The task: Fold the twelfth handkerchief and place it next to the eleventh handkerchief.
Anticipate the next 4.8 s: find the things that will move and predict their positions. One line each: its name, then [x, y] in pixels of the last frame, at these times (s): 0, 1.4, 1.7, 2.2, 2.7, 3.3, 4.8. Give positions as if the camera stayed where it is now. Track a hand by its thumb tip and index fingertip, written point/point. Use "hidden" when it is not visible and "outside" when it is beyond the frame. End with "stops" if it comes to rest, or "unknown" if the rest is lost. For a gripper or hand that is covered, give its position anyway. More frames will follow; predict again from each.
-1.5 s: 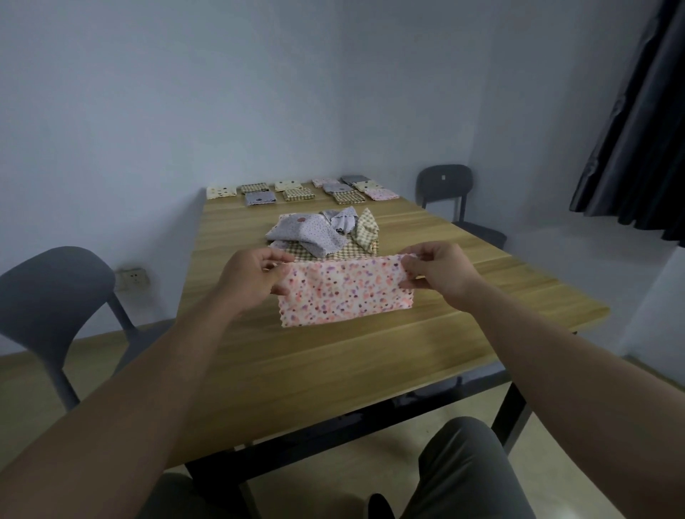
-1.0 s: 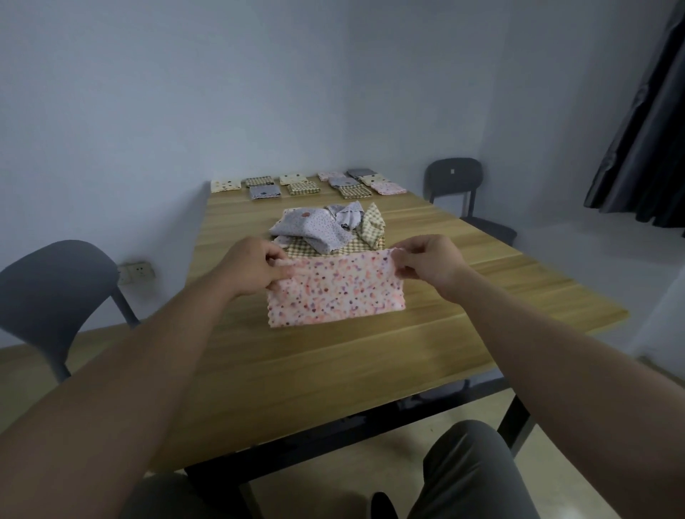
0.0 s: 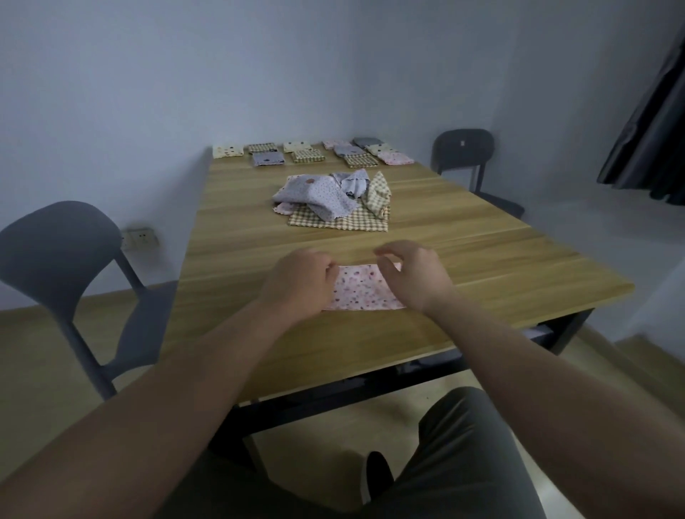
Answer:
pink floral handkerchief: [355, 288] [348, 288] [345, 287] [347, 288] [357, 286] [367, 286] [323, 302]
left hand: [334, 264]/[332, 268] [359, 274]/[349, 251] [380, 287]/[353, 259] [383, 290]/[352, 260] [402, 318]/[358, 263] [420, 316]/[368, 260] [294, 283]/[301, 270]
right hand: [384, 259]/[377, 252] [400, 268]/[406, 258] [393, 266]/[399, 265] [393, 256]/[410, 268] [411, 245]/[416, 257] [424, 243]/[428, 250] [313, 266]/[320, 272]

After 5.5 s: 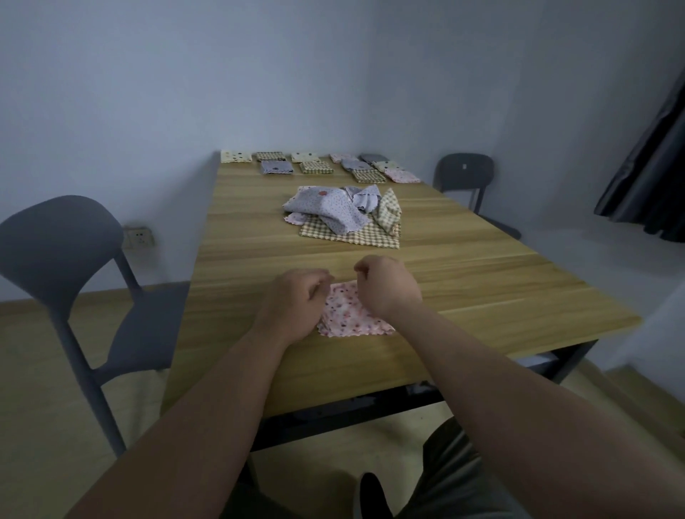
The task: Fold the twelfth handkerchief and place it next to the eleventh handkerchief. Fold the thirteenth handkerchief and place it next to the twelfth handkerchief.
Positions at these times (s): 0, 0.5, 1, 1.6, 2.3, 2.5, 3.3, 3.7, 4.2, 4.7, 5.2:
pink floral handkerchief: [351, 310] [356, 309] [354, 309] [273, 160] [190, 99] [169, 104] [171, 115] [222, 149] [238, 172] [238, 166] [238, 166]
left hand: [325, 281]/[330, 274] [337, 292]/[335, 279] [333, 285]/[330, 286] [244, 82]/[239, 109] [153, 33]/[116, 10] [129, 42]/[117, 30] [138, 91]/[153, 85] [199, 136]/[207, 130] [225, 160]/[229, 159] [227, 160]/[225, 156] [196, 140]/[199, 140]
right hand: [362, 272]/[354, 270] [377, 286]/[378, 296] [358, 272]/[367, 268] [290, 104]/[294, 114] [217, 43]/[219, 58] [194, 51]/[198, 68] [172, 80]/[179, 81] [234, 127]/[234, 128] [253, 162]/[250, 162] [253, 159]/[251, 158] [228, 145]/[232, 147]

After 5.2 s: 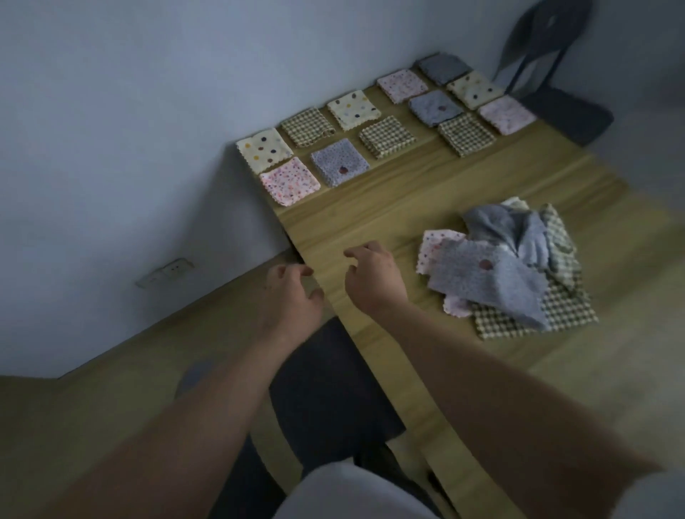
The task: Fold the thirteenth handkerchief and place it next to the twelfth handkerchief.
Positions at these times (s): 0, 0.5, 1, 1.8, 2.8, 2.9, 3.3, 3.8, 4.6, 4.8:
lavender speckled handkerchief with red patch: [489, 278] [489, 278] [489, 278] [500, 287] [608, 407] [621, 444] [613, 473] [574, 386] [679, 489] outside
left hand: [318, 286]/[308, 268] outside outside [573, 346]/[566, 335] outside outside outside [607, 423]/[598, 408] outside outside
right hand: [359, 268]/[350, 249] outside outside [617, 326]/[589, 310] outside outside outside [667, 460]/[660, 427] outside outside

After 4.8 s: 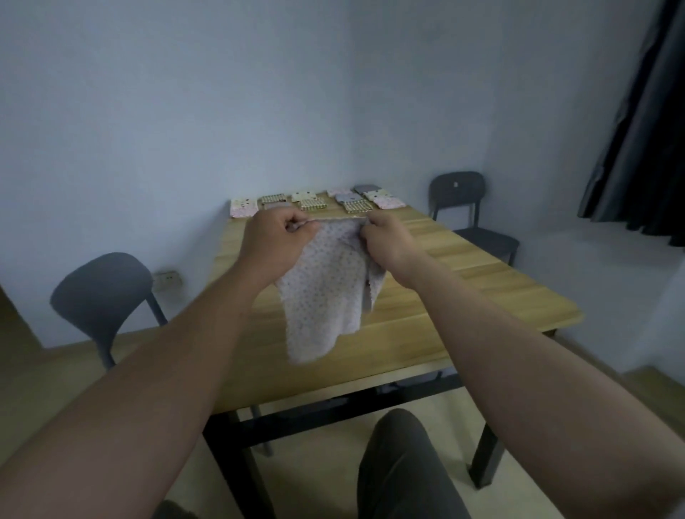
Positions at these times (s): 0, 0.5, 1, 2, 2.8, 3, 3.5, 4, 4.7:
lavender speckled handkerchief with red patch: [326, 284] [327, 289] [339, 297] [334, 310] [334, 316] [334, 317] [333, 317] [337, 318] [345, 317]
left hand: [316, 219]/[311, 223] [293, 214]/[296, 212] [276, 236]/[270, 233] [289, 310]/[293, 302] [300, 341]/[302, 334] [300, 343]/[302, 336] [306, 331]/[302, 332] [329, 312]/[320, 298] [323, 315]/[306, 297]
right hand: [364, 231]/[364, 233] [389, 233]/[379, 239] [381, 237]/[394, 241] [381, 284]/[371, 280] [391, 304]/[379, 303] [393, 307]/[379, 307] [385, 305]/[381, 312] [345, 306]/[344, 299] [377, 294]/[388, 289]

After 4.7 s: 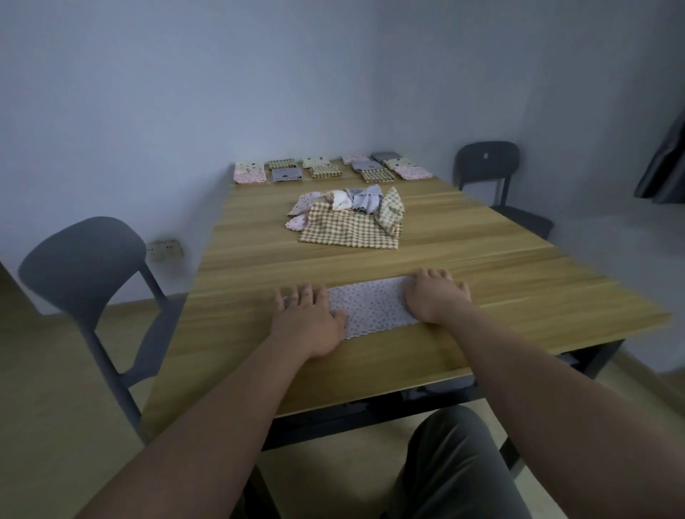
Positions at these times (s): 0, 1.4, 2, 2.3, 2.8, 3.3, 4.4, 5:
lavender speckled handkerchief with red patch: [367, 306] [365, 309] [367, 306] [379, 304] [373, 314] [336, 321] [337, 318] [340, 316]
left hand: [342, 305]/[321, 281] [398, 328]/[366, 284] [415, 331]/[365, 282] [428, 330]/[374, 281] [376, 290]/[344, 255] [284, 304]/[295, 294] [318, 292]/[315, 275] [330, 318]/[327, 288]
right hand: [409, 282]/[420, 275] [391, 276]/[422, 285] [415, 264]/[421, 275] [429, 262]/[438, 277] [414, 256]/[421, 275] [335, 270]/[337, 276] [353, 279]/[346, 270] [347, 305]/[353, 285]

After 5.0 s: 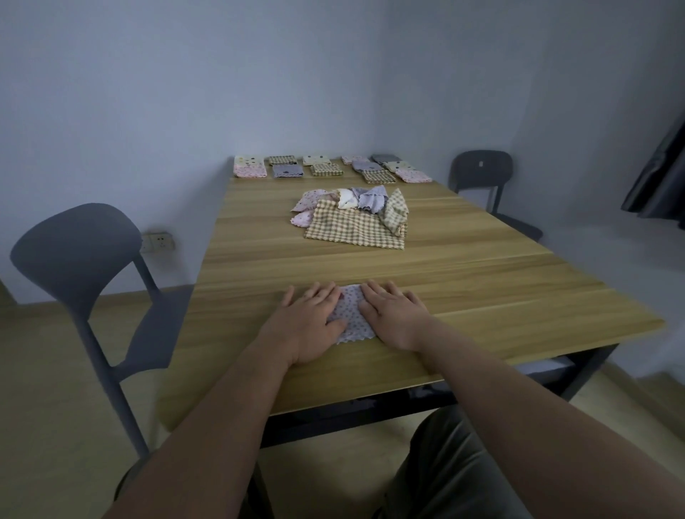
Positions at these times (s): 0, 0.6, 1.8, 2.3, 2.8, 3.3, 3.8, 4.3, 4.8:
lavender speckled handkerchief with red patch: [352, 312] [352, 313] [351, 163] [297, 93] [255, 102] [168, 101] [125, 111] [178, 123] [226, 123]
left hand: [344, 314]/[339, 284] [334, 295]/[322, 297] [330, 158]/[337, 146] [273, 79]/[282, 58] [228, 102]/[237, 73] [168, 88]/[162, 99] [124, 92]/[127, 102] [176, 115]/[180, 110] [224, 116]/[237, 116]
right hand: [360, 301]/[364, 282] [379, 290]/[390, 305] [375, 158]/[367, 153] [333, 99]/[324, 92] [292, 106]/[282, 97] [199, 99]/[182, 87] [119, 117]/[147, 125] [187, 128]/[191, 127] [224, 127]/[234, 127]

